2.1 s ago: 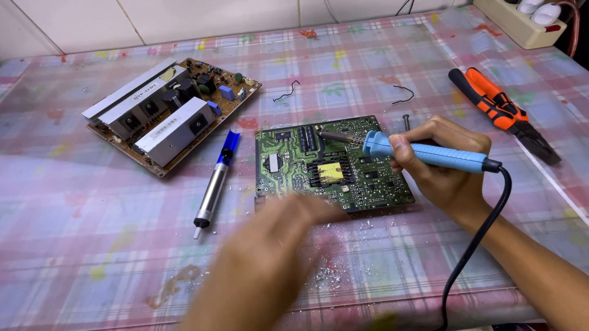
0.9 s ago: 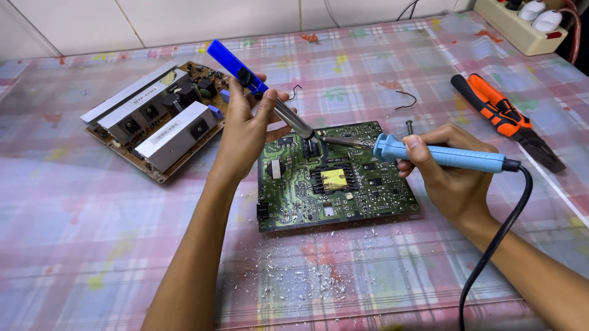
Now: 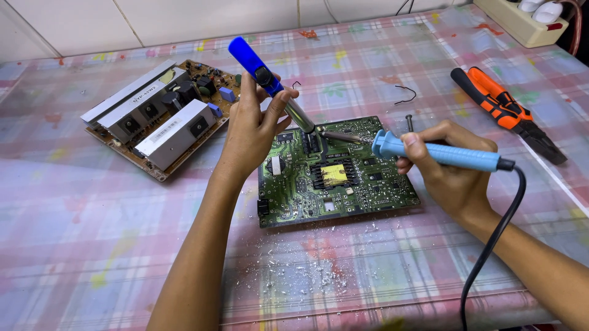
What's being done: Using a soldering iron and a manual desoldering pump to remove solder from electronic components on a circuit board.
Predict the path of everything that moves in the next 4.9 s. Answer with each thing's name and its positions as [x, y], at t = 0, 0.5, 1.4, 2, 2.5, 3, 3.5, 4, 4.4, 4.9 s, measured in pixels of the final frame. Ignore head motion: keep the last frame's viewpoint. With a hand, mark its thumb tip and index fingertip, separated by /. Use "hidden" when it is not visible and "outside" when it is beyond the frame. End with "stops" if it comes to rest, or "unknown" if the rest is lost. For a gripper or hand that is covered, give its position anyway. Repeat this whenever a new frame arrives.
light blue soldering iron: [417, 150] [403, 174] [406, 167] [411, 163] [413, 162] [413, 163] [396, 182] [395, 182] [399, 175] [395, 180]
blue and silver desoldering pump: [275, 89] [280, 91] [281, 89] [280, 90] [293, 91] [295, 90] [297, 93] stops
left hand: [287, 91]/[276, 88] [295, 94]/[279, 86] [297, 96]/[280, 81] [295, 94]/[279, 80] [307, 98]/[295, 88] [308, 99]/[292, 91] stops
right hand: [407, 134]/[406, 150] [386, 160]/[394, 168] [391, 151]/[397, 162] [396, 146]/[402, 160] [396, 146]/[402, 161] [397, 148]/[399, 162] [377, 175]/[385, 179] [376, 170]/[384, 177] [385, 159]/[392, 169] [383, 159]/[391, 172]

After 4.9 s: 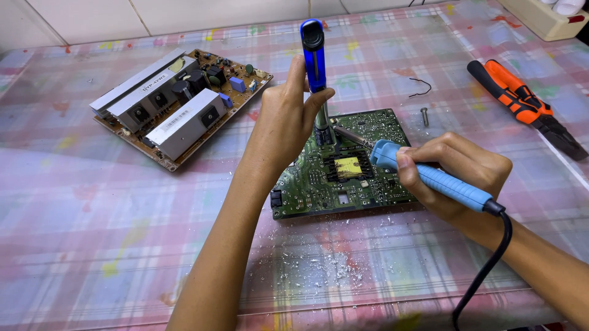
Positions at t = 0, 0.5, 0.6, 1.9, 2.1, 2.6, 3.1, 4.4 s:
blue and silver desoldering pump: [318, 80] [315, 78] [315, 78] [289, 70] [264, 70] [238, 69] [226, 71] [314, 80]
left hand: [329, 89]/[313, 78] [328, 89]/[312, 76] [329, 89]/[311, 77] [307, 73]/[293, 69] [273, 64]/[277, 60] [231, 37]/[234, 101] [219, 53]/[212, 68] [330, 87]/[316, 67]
right hand: [404, 149]/[410, 163] [405, 150]/[412, 164] [407, 149]/[413, 164] [406, 153]/[410, 162] [403, 154]/[408, 162] [399, 163]/[405, 170] [397, 159]/[402, 168] [407, 149]/[414, 160]

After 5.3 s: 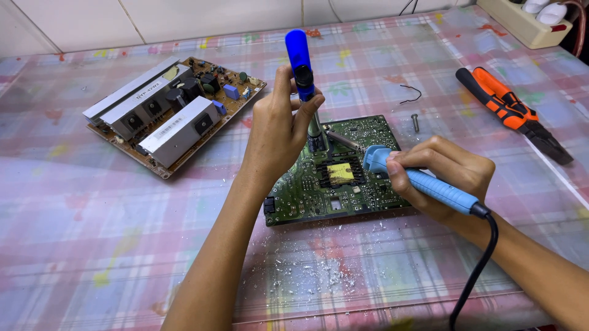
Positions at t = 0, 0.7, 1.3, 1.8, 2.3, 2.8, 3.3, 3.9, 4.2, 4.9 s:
light blue soldering iron: [405, 175] [407, 179] [409, 176] [411, 169] [448, 148] [464, 120] [475, 128] [464, 132] [465, 128] [449, 105]
blue and silver desoldering pump: [306, 88] [307, 89] [308, 90] [309, 90] [301, 82] [273, 72] [279, 80] [291, 88] [291, 89] [299, 89]
left hand: [320, 96]/[306, 76] [320, 96]/[307, 76] [323, 97]/[308, 80] [324, 97]/[309, 80] [317, 90]/[299, 71] [296, 73]/[269, 61] [300, 77]/[270, 65] [311, 88]/[283, 79] [310, 88]/[284, 76] [317, 90]/[295, 83]
right hand: [392, 160]/[397, 166] [391, 166]/[397, 173] [395, 156]/[399, 165] [398, 151]/[404, 161] [428, 133]/[432, 139] [437, 118]/[453, 106] [453, 109]/[454, 116] [443, 115]/[446, 126] [438, 109]/[443, 126] [424, 90]/[432, 105]

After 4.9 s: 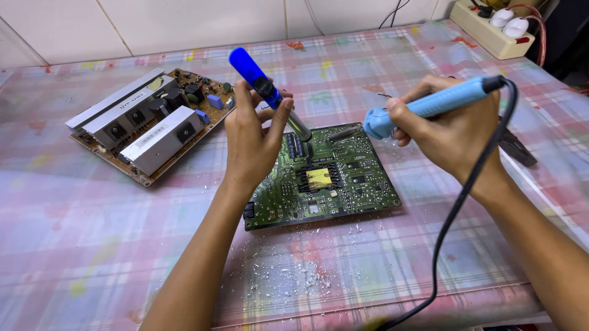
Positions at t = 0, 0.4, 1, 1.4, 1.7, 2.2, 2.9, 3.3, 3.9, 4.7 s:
light blue soldering iron: [412, 111] [433, 117] [434, 119] [441, 116] [432, 124] [416, 157] [388, 191] [385, 198] [416, 145] [410, 151]
blue and silver desoldering pump: [272, 97] [292, 104] [297, 107] [321, 97] [300, 107] [297, 106] [295, 105] [291, 107] [290, 102] [284, 101]
left hand: [290, 99]/[269, 92] [305, 109]/[287, 94] [309, 113]/[293, 98] [331, 108]/[316, 96] [312, 109]/[299, 100] [309, 108]/[295, 99] [310, 113]/[297, 93] [305, 114]/[295, 95] [301, 110]/[290, 93] [296, 106]/[284, 86]
right hand: [389, 98]/[397, 112] [420, 101]/[427, 119] [420, 101]/[426, 120] [428, 95]/[433, 113] [417, 104]/[421, 122] [391, 147]/[398, 154] [370, 178]/[377, 186] [365, 186]/[371, 193] [397, 130]/[401, 145] [393, 135]/[401, 152]

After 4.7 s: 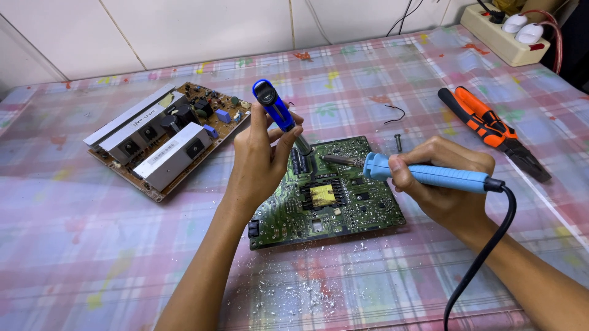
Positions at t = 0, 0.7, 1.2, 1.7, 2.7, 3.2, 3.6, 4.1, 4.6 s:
light blue soldering iron: [410, 173] [421, 153] [395, 198] [384, 214] [392, 201] [390, 207] [385, 211] [390, 204] [400, 196]
blue and silver desoldering pump: [285, 122] [283, 119] [283, 118] [284, 119] [234, 135] [255, 133] [250, 142] [248, 128] [275, 116]
left hand: [297, 127]/[285, 107] [295, 125]/[283, 109] [296, 126]/[282, 113] [297, 125]/[283, 115] [276, 120]/[247, 147] [308, 138]/[273, 114] [299, 132]/[253, 125] [278, 133]/[258, 109] [291, 120]/[268, 97]
right hand: [393, 157]/[401, 173] [410, 137]/[414, 153] [376, 183]/[385, 191] [365, 199]/[374, 205] [373, 187]/[379, 193] [370, 190]/[377, 197] [365, 198]/[373, 202] [370, 190]/[377, 197] [379, 177]/[387, 188]

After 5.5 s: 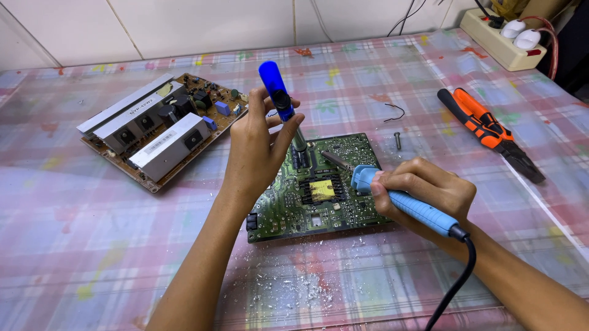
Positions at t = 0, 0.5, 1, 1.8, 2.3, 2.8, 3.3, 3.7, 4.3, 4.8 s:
light blue soldering iron: [393, 195] [461, 155] [476, 141] [457, 132] [458, 126] [464, 125] [452, 128] [451, 134] [464, 140] [468, 138]
blue and silver desoldering pump: [286, 110] [287, 112] [351, 141] [387, 171] [337, 176] [290, 189] [299, 178] [298, 179] [309, 152] [308, 129]
green circuit board: [322, 188] [322, 188] [322, 188] [322, 188] [325, 187] [319, 183] [310, 163] [311, 160] [316, 158] [316, 158]
left hand: [300, 115]/[280, 93] [303, 118]/[284, 97] [363, 157]/[349, 133] [393, 190]/[391, 172] [348, 215]/[349, 180] [314, 233]/[315, 183] [335, 203]/[324, 169] [334, 205]/[326, 169] [330, 162]/[325, 145] [326, 134]/[312, 112]
right hand: [375, 185]/[381, 190] [441, 134]/[445, 154] [465, 114]/[464, 136] [439, 115]/[440, 117] [433, 116]/[443, 110] [443, 112]/[451, 109] [425, 122]/[437, 113] [427, 120]/[431, 118] [442, 115]/[445, 137] [447, 114]/[450, 136]

